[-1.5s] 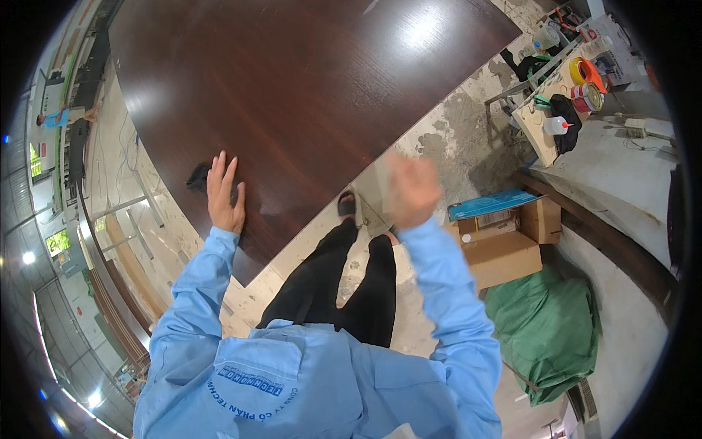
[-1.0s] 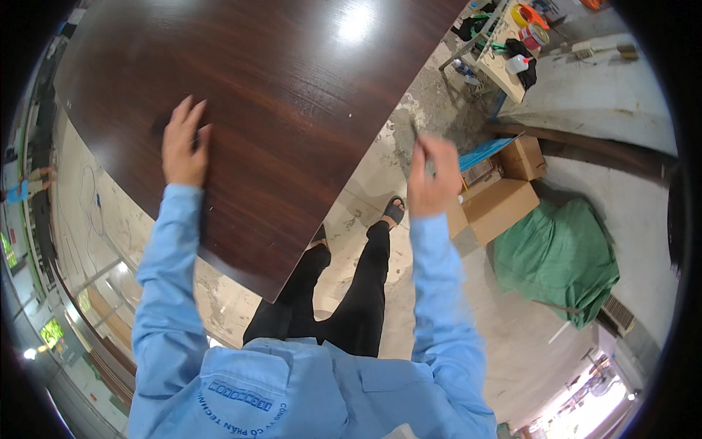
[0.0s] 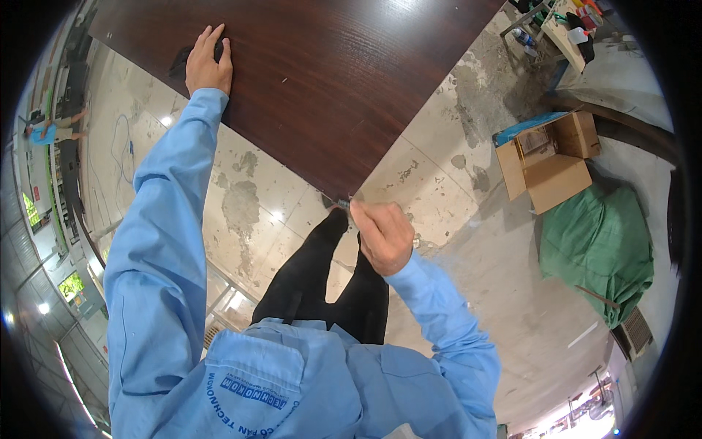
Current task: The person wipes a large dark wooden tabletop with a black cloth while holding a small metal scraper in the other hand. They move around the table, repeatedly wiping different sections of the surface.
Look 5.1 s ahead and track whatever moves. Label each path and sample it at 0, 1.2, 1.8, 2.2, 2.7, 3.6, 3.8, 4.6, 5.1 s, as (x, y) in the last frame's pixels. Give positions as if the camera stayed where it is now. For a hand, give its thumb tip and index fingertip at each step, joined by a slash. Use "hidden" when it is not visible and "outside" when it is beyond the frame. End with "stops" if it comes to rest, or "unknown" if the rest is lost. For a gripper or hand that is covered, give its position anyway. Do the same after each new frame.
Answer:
black cloth: (192, 59) (197, 56) (264, 102) (149, 57) outside outside stops
small metal scraper blade: (343, 203) (344, 203) (359, 229) (389, 293) (378, 200) (327, 183) (330, 184) (343, 186) (351, 187)
left hand: (226, 40)/(222, 24) (238, 30)/(232, 15) (314, 129)/(316, 102) (190, 25)/(184, 20) (344, 3)/outside (402, 5)/outside (402, 3)/outside outside outside
right hand: (367, 219)/(357, 205) (370, 224)/(352, 201) (354, 247)/(357, 240) (388, 290)/(397, 288) (372, 215)/(381, 210) (313, 185)/(313, 186) (287, 173)/(287, 170) (356, 214)/(358, 217) (355, 206)/(356, 209)

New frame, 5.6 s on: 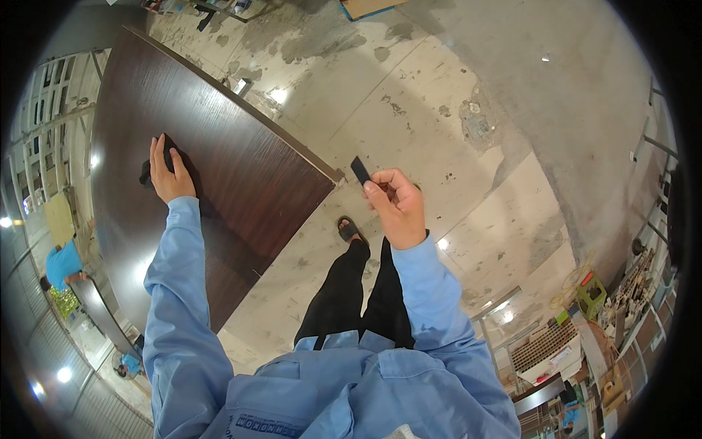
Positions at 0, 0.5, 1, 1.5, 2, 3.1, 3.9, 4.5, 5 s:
black cloth: (160, 162) (160, 164) (179, 127) (179, 127) (179, 125) hidden hidden (180, 123) (179, 125)
small metal scraper blade: (361, 171) (350, 169) (339, 172) (343, 163) (344, 169) (323, 199) (328, 168) (340, 171) (343, 167)
left hand: (170, 148)/(162, 134) (169, 151)/(160, 137) (198, 117)/(187, 97) stops
right hand: (369, 186)/(369, 184) (354, 187)/(357, 185) (350, 189)/(353, 184) (347, 181)/(348, 180) (344, 194)/(348, 191) (342, 192)/(345, 188) (341, 180)/(342, 179) (338, 181)/(339, 180) (342, 185)/(347, 185)

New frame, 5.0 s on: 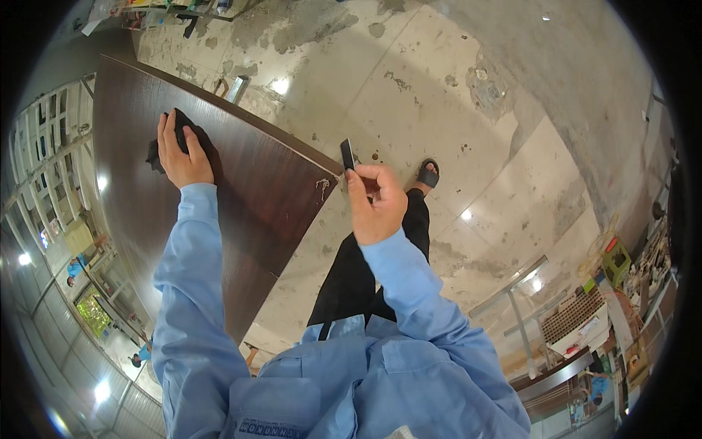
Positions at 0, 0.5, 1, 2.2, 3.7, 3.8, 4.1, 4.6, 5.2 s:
black cloth: (174, 138) (175, 137) (276, 189) (280, 176) (199, 135) (199, 135) (202, 126) stops
small metal scraper blade: (348, 156) (316, 217) (332, 177) (375, 136) (328, 166) (331, 159) (321, 176) (322, 161) (337, 194)
left hand: (186, 127)/(173, 110) (187, 124)/(174, 110) (335, 199)/(311, 168) (338, 179)/(327, 166) (210, 114)/(204, 114) (210, 114)/(203, 113) (216, 105)/(208, 104) stops
right hand: (349, 175)/(354, 174) (331, 211)/(338, 204) (346, 185)/(345, 186) (376, 148)/(374, 145) (346, 171)/(351, 165) (349, 169)/(354, 162) (339, 168)/(341, 164) (352, 155)/(343, 152) (363, 191)/(351, 183)

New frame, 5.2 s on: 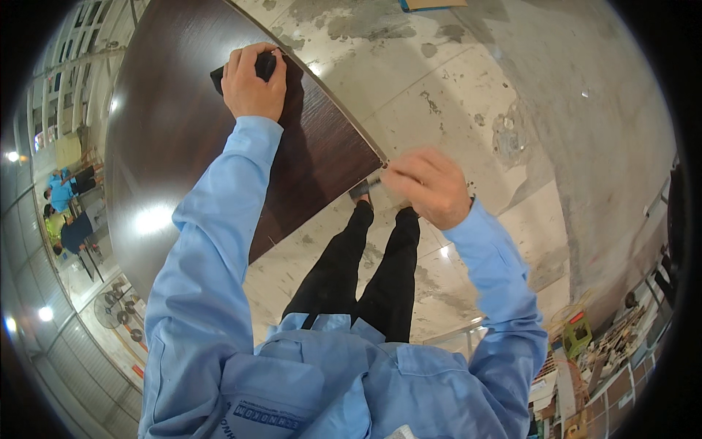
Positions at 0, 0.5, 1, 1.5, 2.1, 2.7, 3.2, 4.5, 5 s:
black cloth: (257, 68) (257, 69) (256, 69) (254, 69) (254, 69) (253, 70) (254, 69) (293, 88) (265, 47)
small metal scraper blade: (371, 179) (371, 161) (422, 137) (371, 163) (369, 167) (370, 167) (370, 166) (457, 174) (380, 176)
left hand: (281, 54)/(273, 50) (279, 54)/(272, 49) (277, 55)/(270, 51) (274, 54)/(268, 50) (273, 55)/(268, 51) (272, 55)/(266, 51) (272, 56)/(266, 52) (360, 117)/(358, 107) (295, 43)/(291, 39)
right hand: (394, 185)/(390, 173) (407, 164)/(395, 159) (421, 154)/(429, 150) (378, 174)/(374, 174) (378, 175)/(373, 174) (381, 178)/(372, 172) (382, 179)/(372, 174) (461, 178)/(457, 178) (385, 184)/(390, 177)

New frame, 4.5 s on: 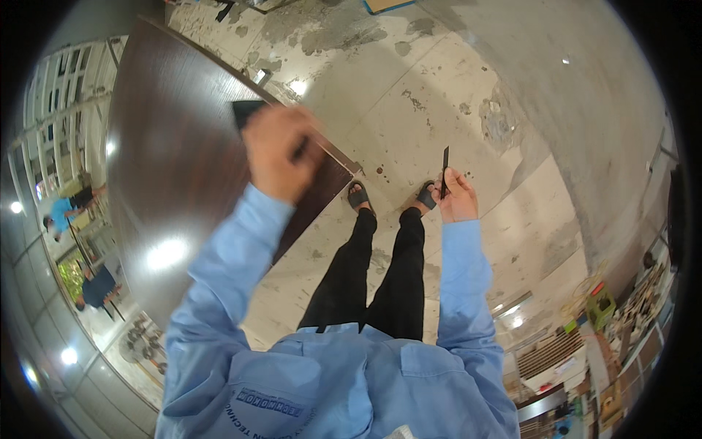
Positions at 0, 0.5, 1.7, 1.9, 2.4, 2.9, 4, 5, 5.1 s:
black cloth: (259, 119) (232, 83) (233, 88) (233, 88) (236, 86) (236, 86) (269, 73) (370, 109) (367, 107)
small metal scraper blade: (444, 168) (359, 186) (351, 158) (336, 170) (347, 189) (364, 179) (402, 174) (463, 221) (463, 215)
left hand: (327, 134)/(321, 125) (258, 73)/(254, 70) (257, 80)/(255, 77) (258, 81)/(255, 77) (261, 82)/(259, 77) (262, 82)/(260, 78) (324, 88)/(304, 63) (394, 149)/(404, 134) (389, 151)/(400, 137)
right hand: (449, 172)/(445, 172) (366, 192)/(368, 185) (364, 176)/(365, 166) (361, 177)/(360, 168) (351, 202)/(349, 199) (373, 183)/(372, 180) (396, 173)/(399, 164) (465, 219)/(468, 212) (464, 214)/(467, 207)

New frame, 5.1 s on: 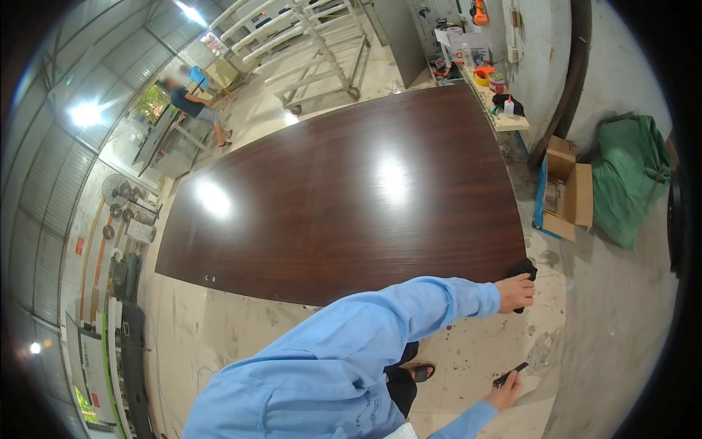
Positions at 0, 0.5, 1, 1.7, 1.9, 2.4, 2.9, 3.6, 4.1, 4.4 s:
black cloth: (522, 275) (509, 275) (480, 224) (481, 226) (481, 228) (498, 248) (501, 291) stops
small metal scraper blade: (511, 374) (528, 345) (509, 307) (507, 298) (511, 312) (498, 346) (501, 307) (505, 303) stops
left hand: (510, 307)/(524, 303) (498, 291)/(516, 286) (488, 243)/(498, 232) (485, 239)/(496, 228) (485, 240)/(496, 228) (501, 282)/(513, 266) (507, 304)/(509, 288) (506, 311)/(510, 289) stops
right hand: (514, 372)/(515, 371) (518, 351)/(526, 347) (521, 308)/(521, 304) (515, 308)/(515, 304) (517, 315)/(521, 308) (495, 351)/(497, 349) (508, 315)/(500, 311) (512, 309)/(504, 305) stops

